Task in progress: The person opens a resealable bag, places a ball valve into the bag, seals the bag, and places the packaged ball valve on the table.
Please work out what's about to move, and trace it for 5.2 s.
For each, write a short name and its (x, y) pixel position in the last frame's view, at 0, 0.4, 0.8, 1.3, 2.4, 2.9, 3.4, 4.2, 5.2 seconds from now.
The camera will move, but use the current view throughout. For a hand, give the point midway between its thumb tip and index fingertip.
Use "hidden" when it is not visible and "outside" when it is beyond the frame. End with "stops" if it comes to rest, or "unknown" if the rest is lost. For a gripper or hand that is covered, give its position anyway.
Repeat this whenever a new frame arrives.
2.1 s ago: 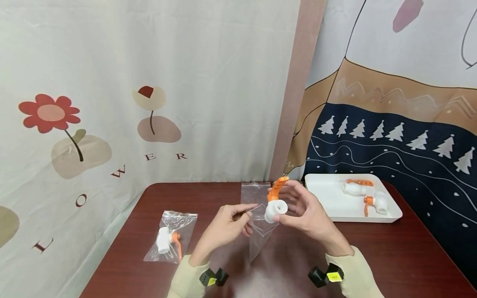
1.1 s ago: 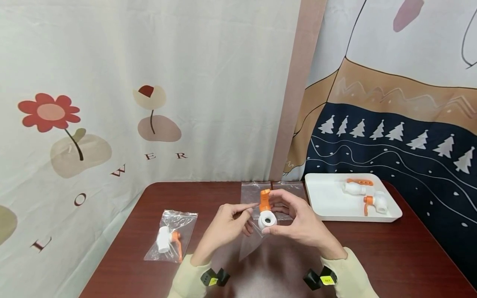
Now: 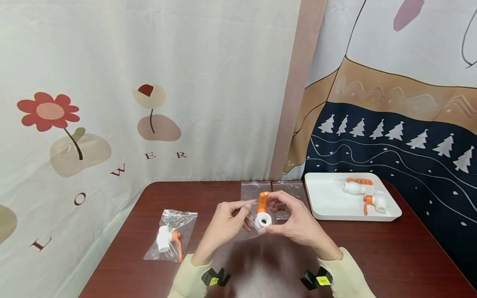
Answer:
white ball valve with orange handle: (262, 215) (262, 218) (259, 220) (259, 220) (256, 216) (253, 229) (262, 235) (264, 230) (256, 231)
clear resealable plastic bag: (253, 222) (253, 221) (254, 223) (254, 221) (255, 218) (252, 228) (262, 234) (266, 226) (261, 226)
left hand: (249, 205) (249, 206) (246, 207) (246, 205) (245, 201) (245, 203) (248, 202) (243, 218) (241, 211)
right hand: (255, 216) (253, 217) (251, 220) (250, 219) (249, 229) (250, 228) (257, 223) (273, 215) (274, 212)

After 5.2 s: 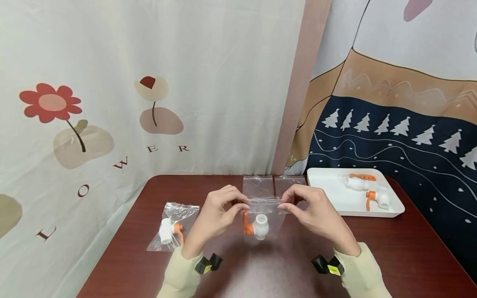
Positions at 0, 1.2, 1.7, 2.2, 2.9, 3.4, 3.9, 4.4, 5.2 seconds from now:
white ball valve with orange handle: (258, 226) (261, 225) (261, 223) (261, 229) (264, 231) (265, 232) (269, 231) (271, 229) (264, 230)
left hand: (243, 206) (241, 205) (246, 203) (255, 210) (260, 212) (259, 213) (260, 213) (260, 212) (256, 208)
right hand: (275, 208) (277, 206) (278, 202) (265, 208) (263, 214) (262, 215) (265, 215) (264, 213) (265, 210)

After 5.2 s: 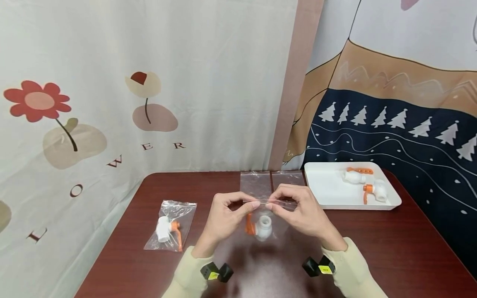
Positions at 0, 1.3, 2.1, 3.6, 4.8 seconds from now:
left hand: (253, 205) (244, 199) (245, 197) (251, 201) (241, 194)
right hand: (262, 207) (271, 203) (278, 204) (268, 208) (279, 204)

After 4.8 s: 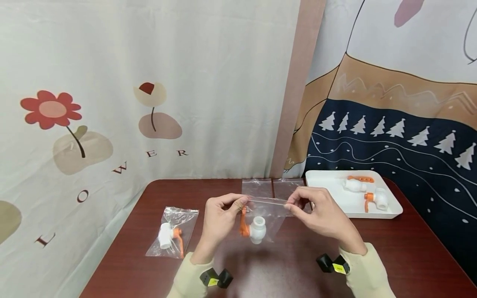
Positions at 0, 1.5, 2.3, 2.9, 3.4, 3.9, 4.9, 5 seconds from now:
white ball valve with orange handle: (254, 229) (276, 234) (246, 228) (223, 235) (213, 241) (207, 246) (203, 241) (203, 241)
clear resealable plastic bag: (261, 220) (282, 221) (249, 215) (225, 225) (216, 233) (211, 238) (208, 235) (208, 235)
left hand: (243, 199) (261, 210) (228, 204) (208, 213) (200, 222) (195, 229) (205, 216) (213, 214)
right hand: (281, 209) (277, 202) (295, 197) (312, 209) stops

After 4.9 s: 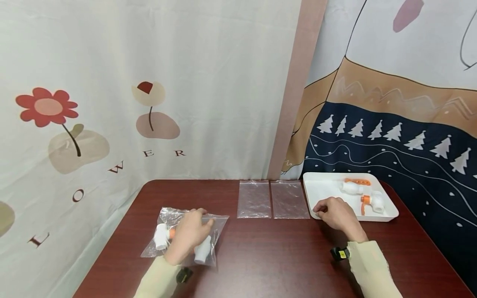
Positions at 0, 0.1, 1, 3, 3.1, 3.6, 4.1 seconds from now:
clear resealable plastic bag: (254, 199) (254, 199) (255, 200) (255, 214) stops
left hand: (202, 217) (210, 215) (257, 201) (247, 200) (245, 196) (241, 199) (239, 198)

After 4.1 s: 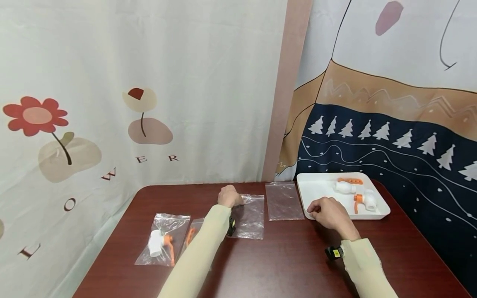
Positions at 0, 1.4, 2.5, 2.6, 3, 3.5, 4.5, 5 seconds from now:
clear resealable plastic bag: (247, 217) (251, 206) (256, 216) (258, 217) (263, 223) (264, 228) (269, 222) (266, 220)
left hand: (233, 201) (238, 186) (251, 199) (254, 201) (260, 206) (258, 203) (263, 218) (262, 217)
right hand: (304, 214) (304, 214) (271, 199) (269, 201) (268, 210) (268, 213) (260, 218) (259, 217)

